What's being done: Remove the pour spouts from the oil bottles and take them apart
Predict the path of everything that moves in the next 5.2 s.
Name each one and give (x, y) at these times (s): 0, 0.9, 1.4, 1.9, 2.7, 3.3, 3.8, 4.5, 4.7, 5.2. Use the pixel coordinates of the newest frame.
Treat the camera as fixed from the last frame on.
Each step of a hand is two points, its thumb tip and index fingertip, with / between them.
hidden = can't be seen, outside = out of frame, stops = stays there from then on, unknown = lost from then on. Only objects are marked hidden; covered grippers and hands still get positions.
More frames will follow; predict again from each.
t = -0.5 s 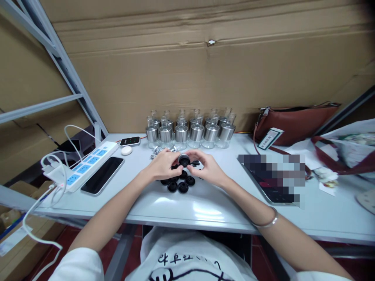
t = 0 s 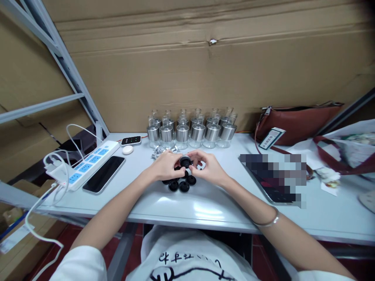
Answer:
small black spout lever: hidden hidden hidden hidden hidden (191, 155) (193, 146) (191, 151) stops
left hand: (182, 168)/(178, 167) (183, 168)/(177, 168) (183, 168)/(176, 169) (186, 161)/(190, 154) (184, 163)/(188, 158) (180, 161)/(188, 153) (180, 162)/(189, 152) (181, 162)/(192, 147) (181, 162)/(191, 144) (183, 166)/(191, 150)
right hand: (191, 168)/(186, 158) (190, 169)/(188, 161) (191, 168)/(189, 163) (191, 160)/(195, 157) (195, 166)/(195, 167) (194, 156)/(196, 157) (196, 150)/(199, 151) (190, 155)/(194, 156) (190, 156)/(194, 156) (194, 156)/(190, 154)

